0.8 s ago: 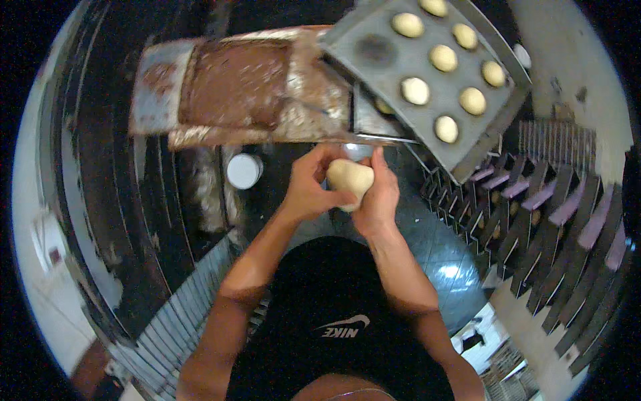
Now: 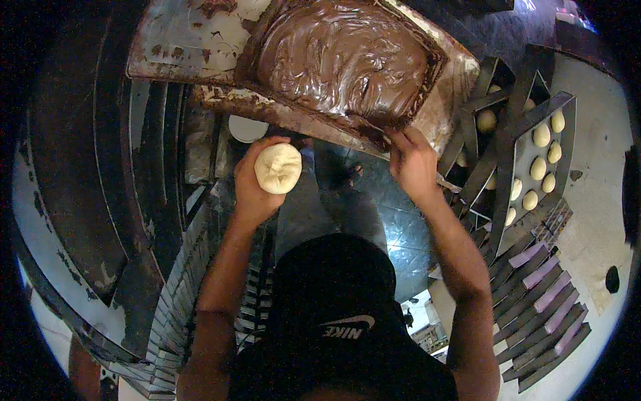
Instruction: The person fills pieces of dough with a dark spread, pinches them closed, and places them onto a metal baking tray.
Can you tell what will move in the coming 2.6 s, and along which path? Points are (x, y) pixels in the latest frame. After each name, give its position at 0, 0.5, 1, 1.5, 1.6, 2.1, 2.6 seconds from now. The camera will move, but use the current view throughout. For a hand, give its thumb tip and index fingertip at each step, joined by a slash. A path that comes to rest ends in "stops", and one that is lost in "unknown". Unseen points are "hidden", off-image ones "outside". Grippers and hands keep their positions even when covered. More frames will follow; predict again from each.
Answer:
pale dough ball: (277, 168) (277, 155) (317, 160) (461, 262) (477, 285) (475, 343) (421, 368)
metal spoon: (381, 130) (324, 135) (415, 133) (423, 145) stops
left hand: (295, 175)/(286, 144) (309, 159)/(283, 124) (350, 176)/(332, 135) (465, 252)/(480, 237) (476, 274)/(493, 262) (480, 332)/(500, 327) (432, 370)/(434, 363)
right hand: (397, 148)/(391, 132) (352, 147)/(349, 139) (420, 141)/(423, 139) (451, 281)/(464, 278) (473, 297)/(483, 295) (476, 345)/(486, 348) (426, 376)/(446, 356)

